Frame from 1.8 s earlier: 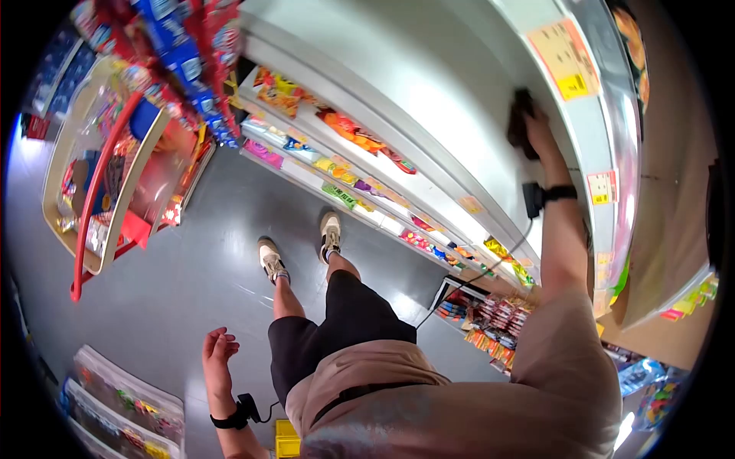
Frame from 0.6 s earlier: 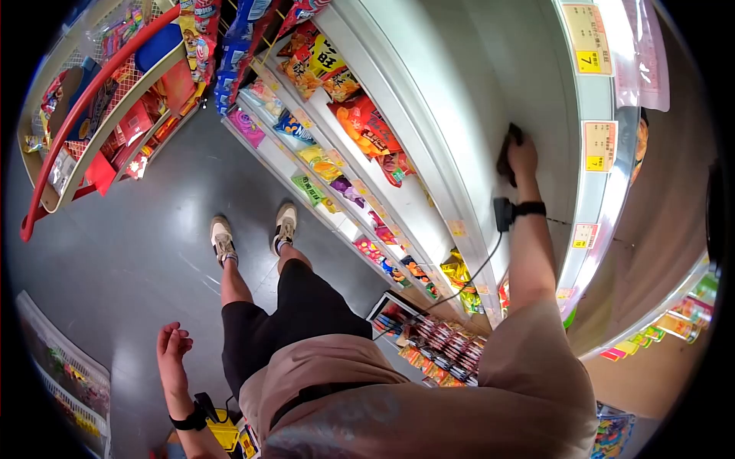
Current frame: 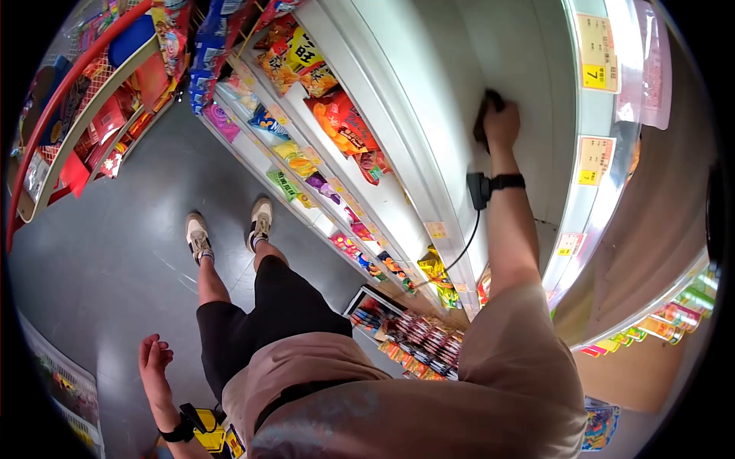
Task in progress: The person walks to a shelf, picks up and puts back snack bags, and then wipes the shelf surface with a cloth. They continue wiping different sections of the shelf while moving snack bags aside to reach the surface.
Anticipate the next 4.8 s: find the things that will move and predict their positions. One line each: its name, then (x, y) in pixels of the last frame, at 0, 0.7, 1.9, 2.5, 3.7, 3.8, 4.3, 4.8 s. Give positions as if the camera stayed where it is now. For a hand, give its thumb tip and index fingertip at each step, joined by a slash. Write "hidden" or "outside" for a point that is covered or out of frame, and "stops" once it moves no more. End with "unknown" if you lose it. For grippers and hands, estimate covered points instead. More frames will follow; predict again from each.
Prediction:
dark brown cloth: (486, 118) (487, 103) (471, 226) (456, 191) (466, 170) (473, 180) (473, 145) (457, 131)
left hand: (153, 342)/(158, 337) (151, 343)/(155, 338) (131, 353)/(135, 342) (141, 352)/(144, 342) (141, 356)/(145, 345) (142, 357)/(146, 348) (154, 359)/(158, 351) (157, 359)/(161, 353)
right hand: (491, 101)/(502, 105) (492, 76)/(505, 83) (483, 206)/(481, 199) (478, 182)/(473, 176) (491, 153)/(492, 149) (495, 160)/(500, 155) (481, 121)/(486, 117) (472, 118)/(476, 117)

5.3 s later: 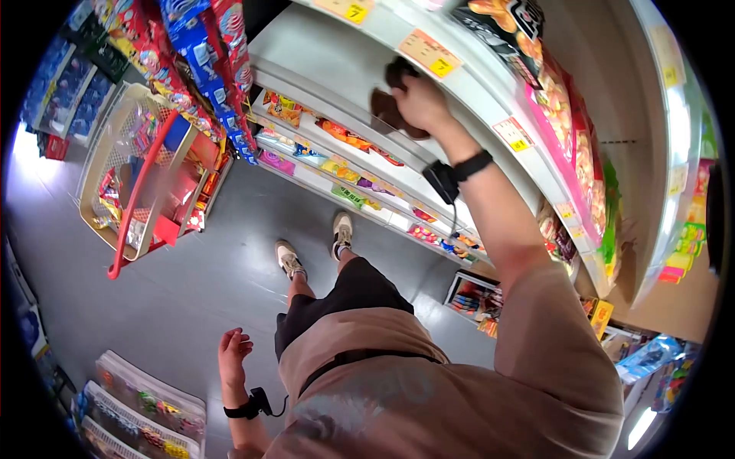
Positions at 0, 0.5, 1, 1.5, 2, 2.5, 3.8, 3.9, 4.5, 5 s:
dark brown cloth: (395, 101) (516, 208) (433, 139) (521, 215) (495, 179) (504, 179) (456, 144) (431, 118) (449, 141) (482, 157)
left hand: (235, 333)/(241, 330) (217, 322)/(221, 319) (221, 298)/(225, 294) (214, 286)/(217, 284) (219, 272)/(222, 269) (233, 272)/(235, 270) (219, 296)/(219, 292) (221, 289)/(222, 285) (207, 300)/(210, 296) (201, 311)/(205, 308)
right hand: (400, 93)/(409, 85) (528, 198)/(534, 192) (443, 158)/(437, 139) (523, 214)/(523, 205) (500, 192)/(499, 175) (491, 186)/(491, 179) (467, 149)/(471, 143) (440, 136)/(445, 128) (457, 145)/(465, 134) (481, 151)/(489, 136)

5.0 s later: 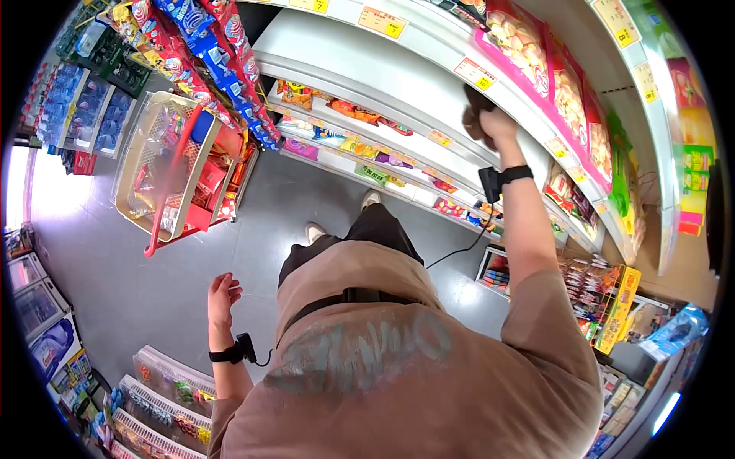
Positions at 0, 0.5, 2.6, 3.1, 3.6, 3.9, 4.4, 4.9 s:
dark brown cloth: (477, 114) (489, 156) hidden (466, 286) (518, 146) (503, 103) (460, 78) (537, 219)
right hand: (473, 107)/(481, 94) (509, 152)/(507, 141) unknown

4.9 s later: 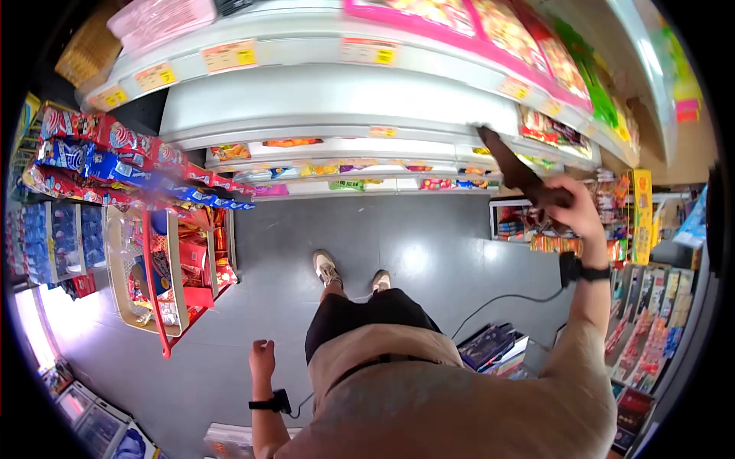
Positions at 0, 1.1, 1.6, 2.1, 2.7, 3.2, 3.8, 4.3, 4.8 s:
dark brown cloth: (525, 178) (572, 346) (571, 362) (541, 361) (518, 343) (522, 238) (421, 106) (290, 108) (247, 110)
left hand: (271, 342)/(265, 342) (352, 300)/(337, 294) (340, 303)/(324, 301) (338, 316)/(323, 323) (336, 315)/(318, 310) (256, 226)/(239, 211) (262, 183)/(238, 144) (258, 158)/(238, 116) (268, 153)/(241, 121)
right hand: (549, 211)/(546, 190) (577, 350)/(580, 350) (580, 361)/(589, 361) (565, 346)/(565, 355) (531, 343)/(535, 340) (564, 239)/(549, 227) (414, 92)/(423, 75) (292, 108)/(289, 92) (260, 115)/(254, 103)

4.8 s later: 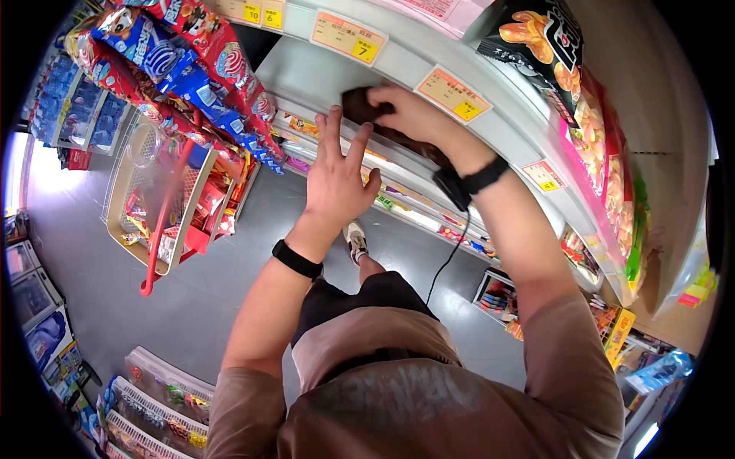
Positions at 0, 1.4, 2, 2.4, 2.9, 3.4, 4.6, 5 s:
dark brown cloth: (370, 110) (290, 73) (365, 64) (333, 57) (293, 67) (368, 101) (392, 74) (466, 72)
left hand: (373, 169)/(368, 125) (358, 179)/(358, 127) (358, 180)/(359, 126) (354, 180)/(354, 135) (348, 176)/(359, 125) (349, 172)/(354, 121) (340, 161)/(349, 122) (337, 160)/(348, 123)
right hand: (380, 124)/(380, 109) (303, 83)/(292, 74) (314, 62)/(308, 51) (315, 36)/(309, 28) (297, 59)/(288, 46) (382, 109)/(376, 96) (405, 76)/(404, 64) (462, 61)/(466, 55)

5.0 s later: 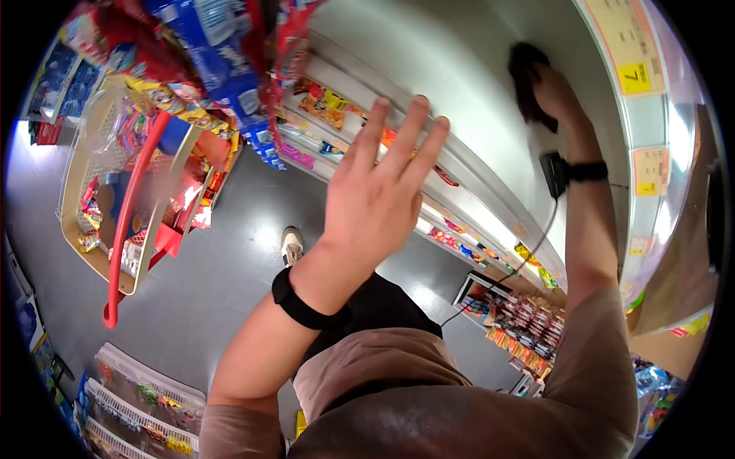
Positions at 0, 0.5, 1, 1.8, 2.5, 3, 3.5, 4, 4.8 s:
dark brown cloth: (528, 83) (524, 76) (503, 47) outside outside (385, 16) (567, 247) (488, 367) (441, 435)
left hand: (404, 173)/(442, 124) (417, 178)/(447, 124) (407, 177)/(442, 122) (411, 182)/(448, 122) (414, 184)/(451, 120) (411, 192)/(450, 124) (312, 289)/(301, 255) (255, 347)/(240, 338) (274, 415)/(254, 398)
right hand: (530, 70)/(531, 64) (520, 55)/(519, 48) (502, 31)/(502, 22) outside outside outside (591, 274)/(599, 252) (513, 363)/(517, 361) (462, 428)/(467, 426)

